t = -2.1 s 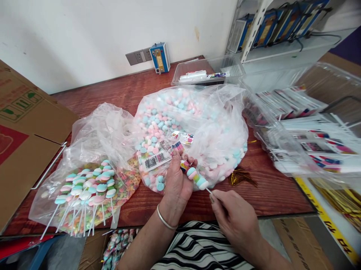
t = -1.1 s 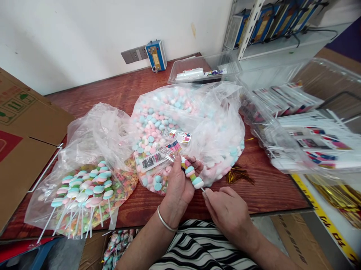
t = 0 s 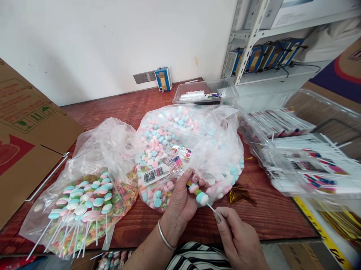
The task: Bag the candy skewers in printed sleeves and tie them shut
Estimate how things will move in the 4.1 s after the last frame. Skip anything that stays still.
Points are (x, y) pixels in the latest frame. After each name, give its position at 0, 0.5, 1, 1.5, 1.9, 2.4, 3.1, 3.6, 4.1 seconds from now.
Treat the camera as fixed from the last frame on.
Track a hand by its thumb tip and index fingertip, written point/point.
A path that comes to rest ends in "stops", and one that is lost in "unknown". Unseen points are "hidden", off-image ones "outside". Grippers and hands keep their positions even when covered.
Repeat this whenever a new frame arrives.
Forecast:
pastel candy skewer with blue bottom candy: (195, 189) (192, 187) (194, 188) (192, 185) (194, 185) (196, 183) (196, 186) (197, 183) (197, 181)
clear printed candy sleeve: (183, 176) (178, 170) (184, 176) (183, 173) (184, 174) (186, 174) (185, 174) (187, 171) (188, 170)
left hand: (192, 169)/(194, 174) (180, 161)/(180, 160) (180, 163)/(187, 165) (179, 163)/(185, 170) (182, 163)/(186, 170) (183, 165)/(191, 170) (188, 166)/(190, 167) (188, 163)/(194, 170) (187, 162)/(194, 170)
right hand: (218, 216)/(213, 216) (217, 213)/(214, 211) (218, 207)/(215, 220) (215, 207)/(213, 214) (218, 203)/(215, 214) (215, 208)/(215, 213) (217, 203)/(214, 217) (214, 206)/(214, 213) (213, 205)/(202, 210)

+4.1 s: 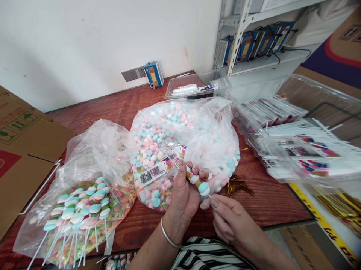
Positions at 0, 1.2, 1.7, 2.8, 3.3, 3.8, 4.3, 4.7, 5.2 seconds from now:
pastel candy skewer with blue bottom candy: (194, 178) (189, 175) (190, 177) (193, 173) (194, 169) (196, 169) (197, 173) (196, 157) (198, 170)
clear printed candy sleeve: (184, 168) (186, 173) (186, 174) (192, 172) (194, 169) (196, 169) (197, 173) (196, 157) (198, 170)
left hand: (182, 160)/(190, 168) (178, 153)/(183, 155) (178, 155)/(185, 159) (189, 158)/(195, 162) (196, 163)/(202, 164) (202, 161)/(203, 159) (191, 158)/(196, 160) (213, 174)/(217, 168) (218, 192)/(217, 186)
right hand: (212, 201)/(201, 206) (216, 200)/(211, 204) (216, 198)/(214, 210) (214, 200)/(209, 200) (214, 191)/(213, 200) (213, 191)/(212, 200) unknown

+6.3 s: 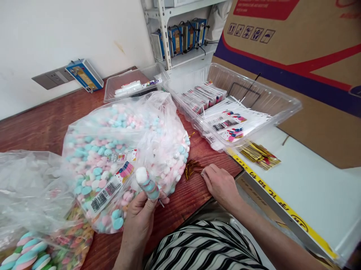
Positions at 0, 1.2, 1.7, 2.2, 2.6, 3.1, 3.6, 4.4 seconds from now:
pastel candy skewer with blue bottom candy: (148, 184) (198, 206) (198, 205) (194, 192) (185, 177) (183, 161) (172, 154) (184, 178)
clear printed candy sleeve: (148, 186) (197, 206) (197, 205) (193, 192) (184, 177) (183, 161) (172, 154) (184, 178)
gold twist tie: hidden (199, 182) (199, 182) (191, 177) (184, 173) (174, 174) (174, 171) hidden
left hand: (156, 195)/(159, 195) (177, 206)/(183, 209) (177, 201)/(187, 204) (177, 195)/(180, 196) (167, 183)/(176, 176) (167, 176)/(170, 170) (172, 171)/(173, 173) (165, 175)/(172, 175)
right hand: (204, 173)/(206, 176) (210, 176)/(210, 181) (205, 195)/(200, 197) (194, 177)/(188, 178) (189, 176)/(187, 180) (175, 176)/(180, 187) (176, 171)/(177, 172) (169, 178)/(173, 182)

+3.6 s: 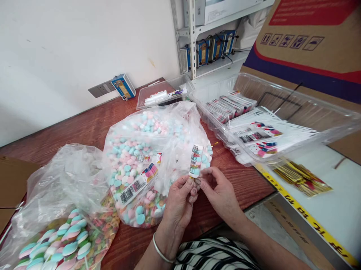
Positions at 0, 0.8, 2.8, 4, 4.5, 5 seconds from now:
pastel candy skewer with blue bottom candy: (196, 162) (208, 188) hidden hidden hidden hidden
clear printed candy sleeve: (196, 162) (208, 188) hidden hidden hidden hidden
clear printed candy sleeve: (149, 158) (149, 158) (144, 151) (159, 186) (164, 185) (162, 185)
left hand: (196, 178)/(195, 181) (189, 182)/(196, 183) unknown
right hand: (199, 179)/(199, 180) (193, 185)/(196, 190) (155, 154)/(156, 158) (175, 178)/(185, 192) (176, 183)/(178, 187) (177, 183)/(175, 184)

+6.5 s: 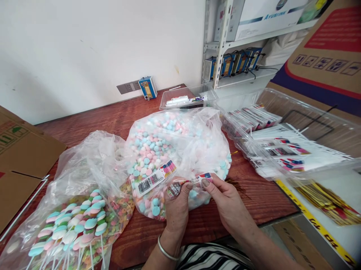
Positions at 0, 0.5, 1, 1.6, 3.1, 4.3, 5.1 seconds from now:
clear printed candy sleeve: (188, 184) (190, 183) (186, 183) (183, 183) outside (132, 186) (142, 186)
pastel candy skewer with white bottom candy: hidden hidden hidden hidden (92, 198) hidden (182, 194)
left hand: (190, 181)/(187, 182) (195, 180)/(193, 179) (186, 178)/(188, 181) (180, 179)/(180, 184) outside (131, 180)/(134, 183) (140, 180)/(141, 183)
right hand: (203, 182)/(196, 182) (205, 181)/(197, 181) (199, 193)/(196, 185) (202, 199)/(197, 191) (117, 199)/(116, 202) unknown

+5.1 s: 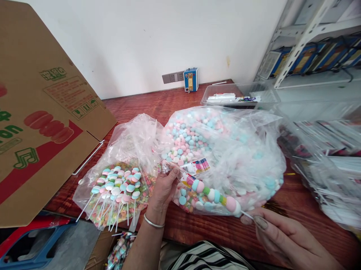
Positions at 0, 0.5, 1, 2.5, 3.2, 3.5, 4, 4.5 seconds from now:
clear printed candy sleeve: (178, 173) (180, 172) (184, 172) (202, 167) (208, 167) (207, 164) (210, 166) (215, 167)
pastel candy skewer with white bottom candy: (215, 196) (220, 192) (223, 192) (223, 193) (224, 191) (222, 185) (223, 184) (225, 183)
left hand: (178, 167)/(176, 170) (185, 166)/(182, 169) (187, 166)/(186, 170) (204, 163)/(204, 160) (209, 163)/(213, 167) (212, 165)/(218, 170) (213, 155)/(214, 154) (212, 158)/(224, 162)
right hand: (257, 221)/(244, 216) (255, 224)/(246, 222) (263, 227)/(248, 224) (254, 233)/(244, 222) (241, 220)/(240, 229) (239, 217)/(236, 225) (242, 214)/(237, 221) (242, 208)/(234, 219)

